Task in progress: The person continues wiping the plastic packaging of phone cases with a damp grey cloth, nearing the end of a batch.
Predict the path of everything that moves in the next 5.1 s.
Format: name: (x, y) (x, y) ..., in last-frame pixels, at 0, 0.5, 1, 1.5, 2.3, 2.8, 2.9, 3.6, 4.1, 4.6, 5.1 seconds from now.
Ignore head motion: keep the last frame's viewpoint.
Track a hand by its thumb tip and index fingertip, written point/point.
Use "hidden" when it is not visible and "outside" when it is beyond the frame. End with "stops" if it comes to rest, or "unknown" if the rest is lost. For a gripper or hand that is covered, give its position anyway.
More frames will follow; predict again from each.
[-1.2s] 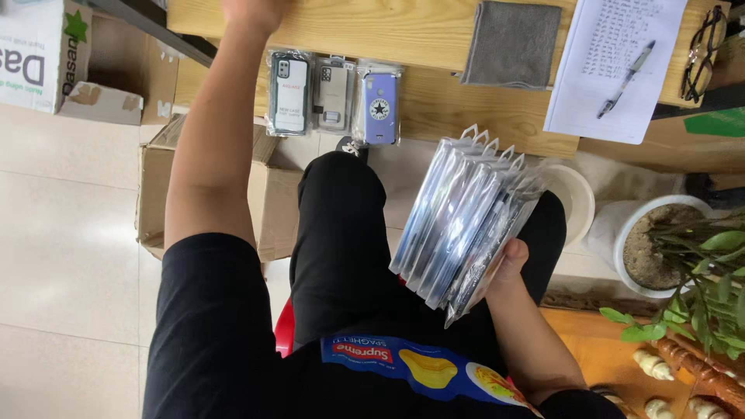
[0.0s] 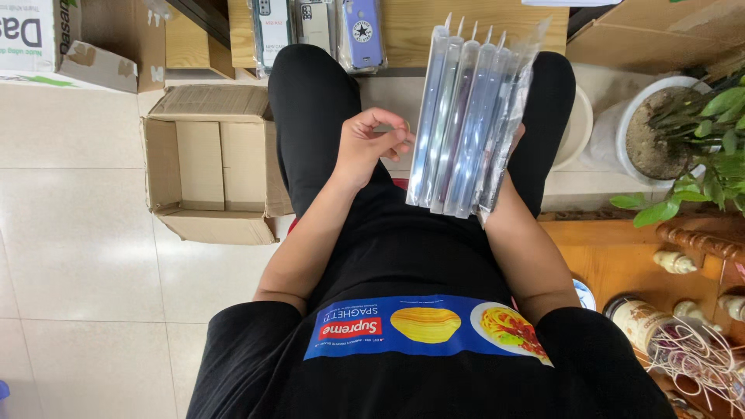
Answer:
stack of packaged phone cases with a red rose case on top: (468, 126) (473, 122) (473, 186) (424, 173) (437, 151) (443, 117) (451, 110) (375, 113) (391, 143) (356, 125) (340, 82)
thin yellow rubber band: (406, 126) hidden hidden hidden (346, 102) (431, 147) (436, 136) hidden hidden hidden (346, 122)
left hand: (406, 138)/(404, 131) (399, 136)/(400, 129) (402, 114)/(404, 119) (437, 53)/(361, 82) (384, 94)/(318, 116) (438, 150)/(398, 165) (419, 150)/(393, 136) (357, 118)/(356, 92) (383, 145)/(372, 106) (354, 193)/(287, 101) (334, 97)/(304, 45)
right hand: (498, 113)/(464, 106) (514, 109)/(477, 112) (512, 169)/(451, 141) (431, 195)/(425, 109) (448, 177)/(496, 72) (442, 136)/(507, 47) (450, 129)/(521, 43) (435, 152)/(447, 108) (415, 166)/(439, 108) (364, 191)/(364, 141) (371, 116)/(373, 43)

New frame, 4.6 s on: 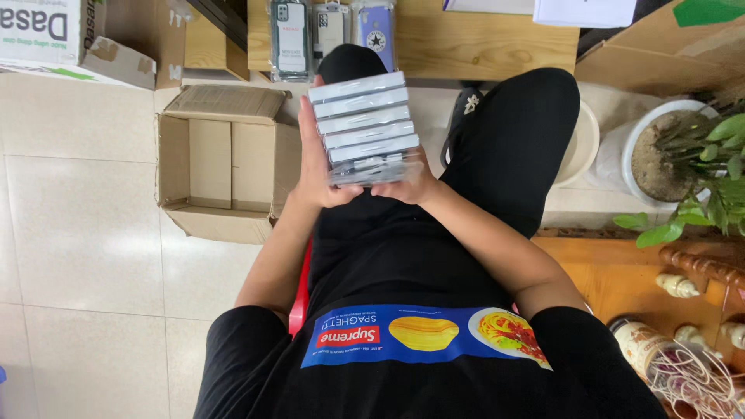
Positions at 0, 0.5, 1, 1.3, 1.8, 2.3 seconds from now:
stack of packaged phone cases with a red rose case on top: (367, 130) (354, 88) outside outside outside outside
thin yellow rubber band: hidden (358, 128) outside outside outside outside
left hand: (361, 196)/(302, 105) (347, 102)/(322, 52) outside outside outside outside
right hand: (370, 195)/(374, 147) (383, 122)/(388, 53) outside outside outside outside

